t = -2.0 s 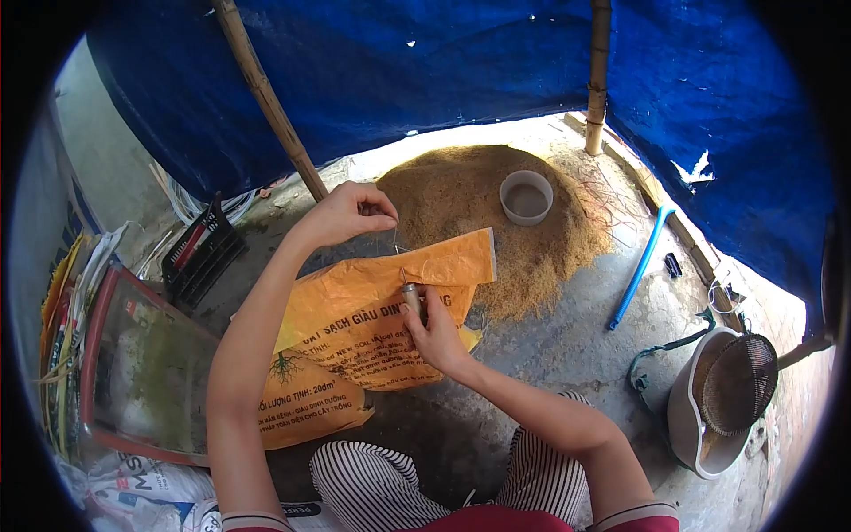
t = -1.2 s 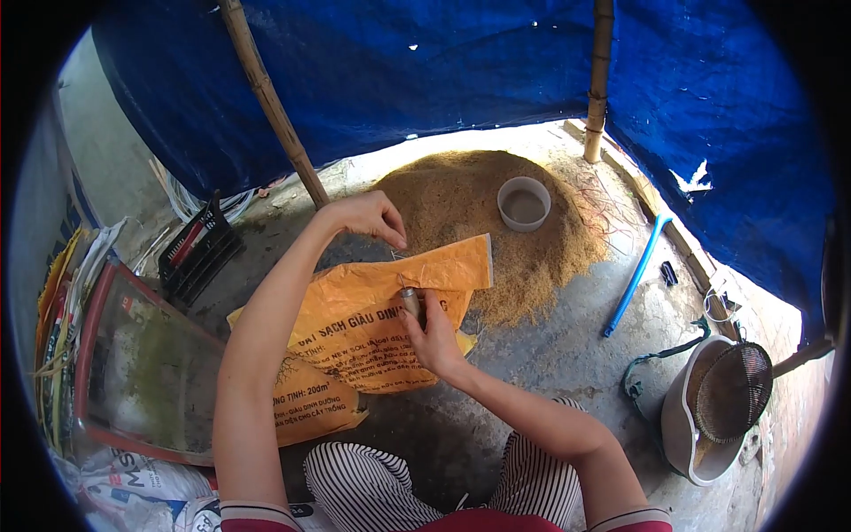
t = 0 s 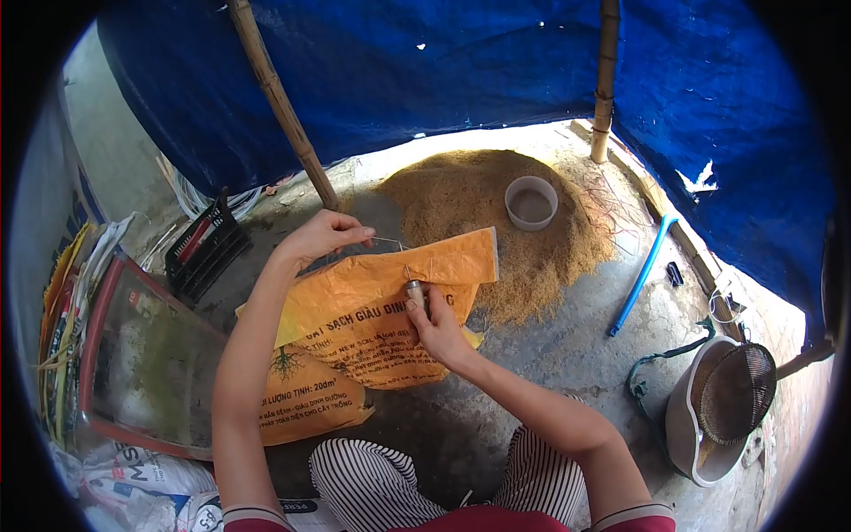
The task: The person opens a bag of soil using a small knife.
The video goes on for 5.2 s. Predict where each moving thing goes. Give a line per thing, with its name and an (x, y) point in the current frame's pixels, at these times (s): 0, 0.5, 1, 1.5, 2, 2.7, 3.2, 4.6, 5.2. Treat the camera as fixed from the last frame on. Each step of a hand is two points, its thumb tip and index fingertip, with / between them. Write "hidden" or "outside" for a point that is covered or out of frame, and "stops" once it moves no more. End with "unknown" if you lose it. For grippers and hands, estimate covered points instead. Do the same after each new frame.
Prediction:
small wooden-handled knife: (415, 291) (414, 290) (413, 285) (414, 279) (411, 286) (417, 273) (422, 268) (401, 244) (426, 229)
thin white string: (388, 241) (387, 240) (389, 242) (411, 248) (411, 249) (405, 241) (404, 237) (384, 241) (382, 233)
left hand: (371, 236)/(367, 243) (378, 222)/(367, 226) (397, 266)/(374, 251) (392, 243)/(372, 243) (394, 242)/(388, 232) (400, 237)/(396, 233) (407, 235)/(399, 233) (383, 243)/(381, 240) (388, 238)/(383, 234)
right hand: (409, 302)/(411, 292) (407, 297)/(408, 295) (408, 289)/(407, 289) (414, 278)/(403, 289) (400, 288)/(399, 292) (415, 266)/(408, 284) (432, 261)/(421, 268) (389, 258)/(400, 245) (411, 251)/(421, 251)

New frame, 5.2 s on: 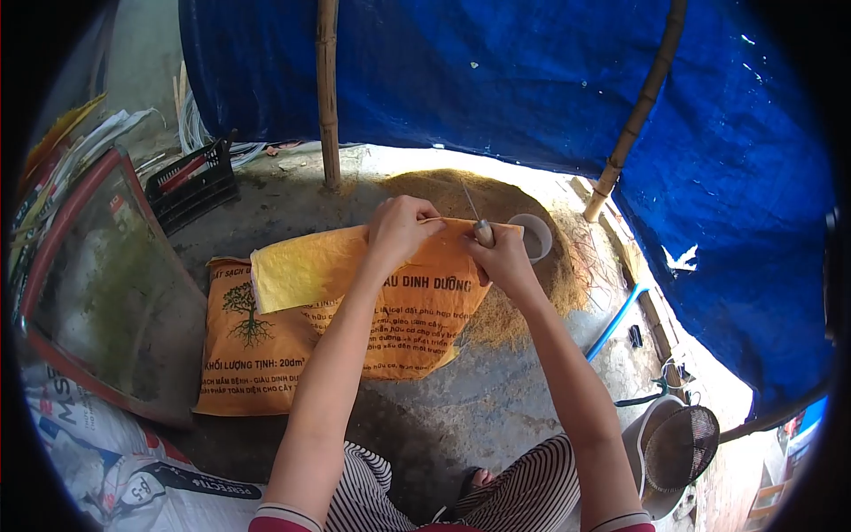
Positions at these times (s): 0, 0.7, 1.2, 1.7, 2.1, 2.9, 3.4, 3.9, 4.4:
small wooden-handled knife: (481, 229) (463, 244) (475, 232) (483, 233) (485, 234) (511, 221) (494, 246) (493, 243) (506, 235)
thin white string: (436, 219) (438, 221) (431, 220) hidden hidden (462, 225) (459, 254) (470, 251) (470, 250)
left hand: (441, 225)/(434, 220) (446, 227)/(441, 219) (439, 224)/(432, 217) (430, 222)/(434, 209) (434, 226)/(437, 216) (456, 235)/(451, 236) (449, 245)/(464, 252) (460, 260)/(467, 241) (459, 258)/(459, 245)
right hand: (463, 244)/(467, 248) (452, 249)/(457, 235) (451, 242)/(453, 245) (455, 234)/(459, 244) (455, 239)/(456, 249) (482, 224)/(477, 235) (468, 255)/(469, 262) (471, 248)/(467, 258) (481, 237)/(473, 244)

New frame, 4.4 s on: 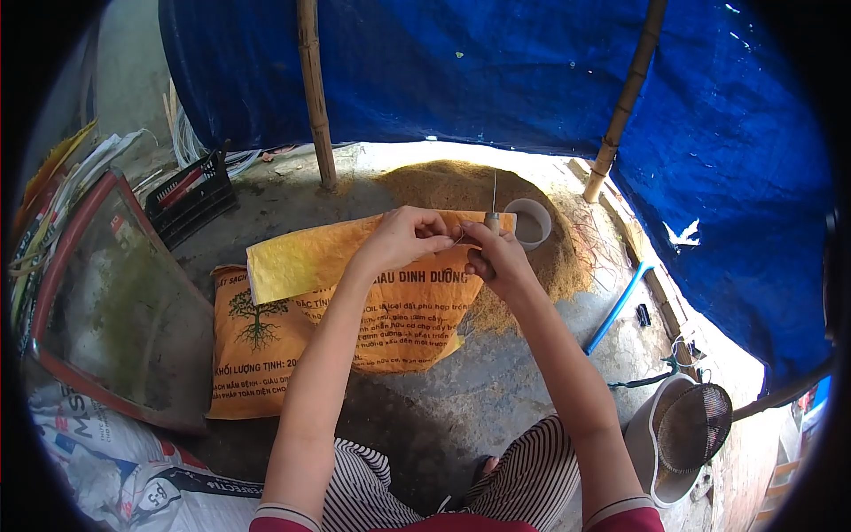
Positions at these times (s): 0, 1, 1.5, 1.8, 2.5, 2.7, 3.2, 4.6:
thin white string: (457, 238) (381, 191) (341, 288) (364, 256) (391, 221) (395, 216) hidden (431, 234)
left hand: (447, 246)/(447, 233) (320, 156)/(319, 167) (98, 242)/(131, 208) (333, 190)/(347, 172) (435, 223)/(420, 232) (386, 207)/(374, 214) (367, 205)/(363, 191) (396, 236)/(387, 232)
right hand: (467, 224)/(459, 232) (477, 235)/(475, 241) (473, 231)/(479, 222) (480, 232)/(484, 229) (481, 236)/(491, 238) (482, 234)/(493, 238) (475, 232)/(484, 234) (472, 240)/(486, 230)

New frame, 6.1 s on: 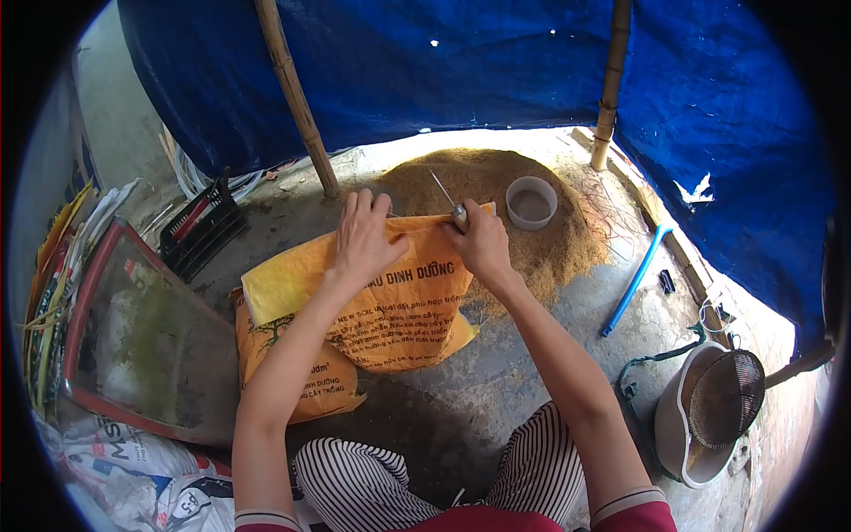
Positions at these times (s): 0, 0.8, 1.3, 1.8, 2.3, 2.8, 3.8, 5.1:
orange soil bag with folded top: (388, 290) (388, 291) (388, 291) (385, 286) (382, 288) (403, 281) (390, 284) (394, 285)
small wooden-handled knife: (457, 211) (458, 212) (452, 212) (502, 200) (489, 207) (522, 200) (428, 205) (423, 204)
left hand: (401, 236)/(383, 210) (399, 244)/(388, 237) (375, 234)/(369, 232) (363, 230)/(354, 221) (328, 264)/(315, 241) (348, 254)/(341, 237) (291, 258)/(288, 252) (321, 246)/(317, 232)
right hand: (445, 226)/(460, 220) (447, 227)/(461, 220) (445, 225)/(458, 220) (482, 196)/(488, 193) (464, 210)/(465, 209) (504, 200)/(506, 191) (418, 217)/(424, 210) (420, 217)/(425, 211)

